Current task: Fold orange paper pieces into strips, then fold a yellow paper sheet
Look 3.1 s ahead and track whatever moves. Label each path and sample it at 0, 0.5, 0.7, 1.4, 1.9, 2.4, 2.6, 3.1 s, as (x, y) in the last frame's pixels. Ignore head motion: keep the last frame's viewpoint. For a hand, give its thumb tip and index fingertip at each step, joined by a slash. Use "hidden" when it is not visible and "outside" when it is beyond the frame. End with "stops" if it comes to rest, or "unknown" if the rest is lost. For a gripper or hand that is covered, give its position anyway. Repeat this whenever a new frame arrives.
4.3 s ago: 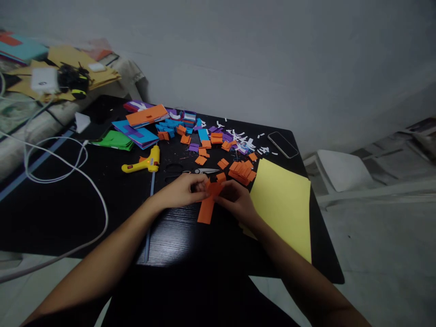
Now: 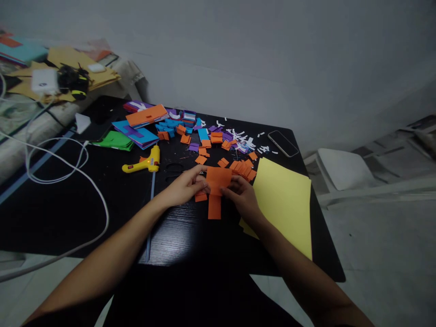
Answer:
left hand: (210, 184)/(213, 173) (216, 190)/(215, 174) (219, 195)/(219, 177) (215, 186)/(211, 183) (208, 180)/(210, 180) (215, 185)/(211, 183) stops
right hand: (219, 189)/(224, 180) (219, 190)/(223, 182) (221, 188)/(225, 181) (217, 192)/(221, 190) (220, 192)/(221, 189) (218, 193)/(219, 192) (215, 194)/(217, 190) (215, 194)/(214, 195)

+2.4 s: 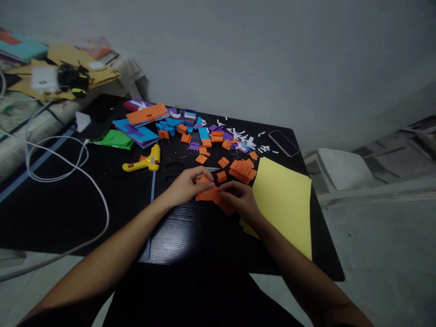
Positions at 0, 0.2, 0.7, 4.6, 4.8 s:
left hand: (215, 184)/(211, 182) (215, 185)/(212, 184) (215, 183)/(212, 184) (212, 199)/(204, 209) (211, 184)/(204, 182)
right hand: (218, 192)/(219, 191) (215, 193)/(217, 189) (215, 193)/(214, 195) (219, 188)/(221, 186) (219, 189)/(223, 182)

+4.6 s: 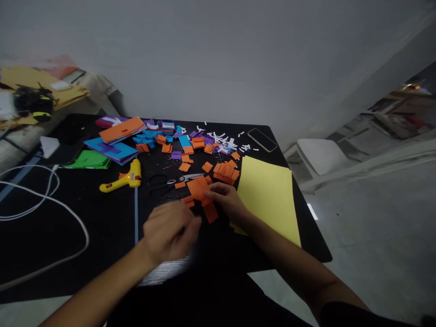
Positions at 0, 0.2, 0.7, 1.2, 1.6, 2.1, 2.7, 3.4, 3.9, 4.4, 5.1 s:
left hand: (195, 207)/(189, 219) (196, 191)/(188, 191) (201, 192)/(197, 198) (203, 196)/(199, 193) (200, 198)/(200, 196) (197, 198)/(199, 200) (202, 199)/(200, 202) (199, 191)/(197, 196) (203, 195)/(200, 197) stops

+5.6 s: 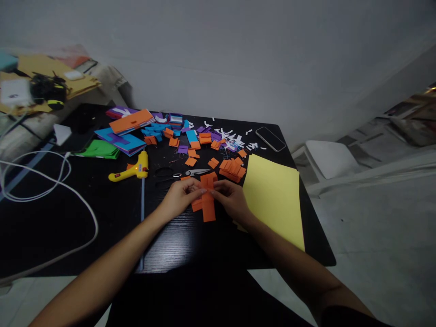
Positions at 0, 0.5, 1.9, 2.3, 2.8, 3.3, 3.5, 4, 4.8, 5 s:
left hand: (208, 190)/(202, 193) (209, 193)/(203, 195) (208, 189)/(205, 194) (208, 190)/(205, 194) (208, 191)/(205, 195) (209, 190)/(200, 195) (209, 189)/(201, 194) (208, 187)/(202, 191) (206, 183)/(200, 192) (204, 180)/(202, 189)
right hand: (209, 191)/(211, 187) (207, 193)/(211, 187) (210, 188)/(210, 190) (209, 190)/(210, 191) (207, 191)/(209, 192) (206, 193)/(207, 195) stops

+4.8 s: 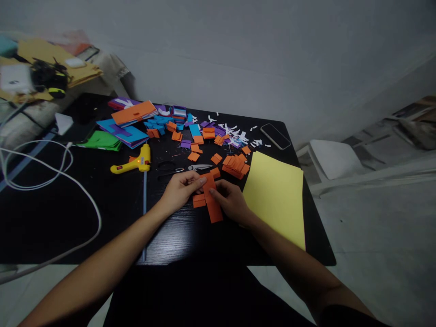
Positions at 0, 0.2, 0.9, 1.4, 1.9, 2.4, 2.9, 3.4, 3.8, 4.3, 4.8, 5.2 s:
left hand: (209, 179)/(203, 188) (207, 176)/(204, 185) (212, 189)/(202, 193) (212, 186)/(202, 192) (207, 179)/(202, 183) (206, 179)/(203, 185) (207, 180)/(203, 185) (208, 181)/(202, 185) (208, 183)/(199, 192) (210, 189)/(207, 185) (207, 186)/(210, 184) (206, 185)/(210, 185)
right hand: (209, 190)/(208, 191) (208, 191)/(208, 192) (209, 189)/(209, 191) (208, 191)/(208, 193) (207, 191)/(208, 194) (207, 192)/(211, 196) (207, 192)/(210, 196) (207, 192)/(209, 196) (208, 191)/(208, 193) (212, 187)/(213, 184) stops

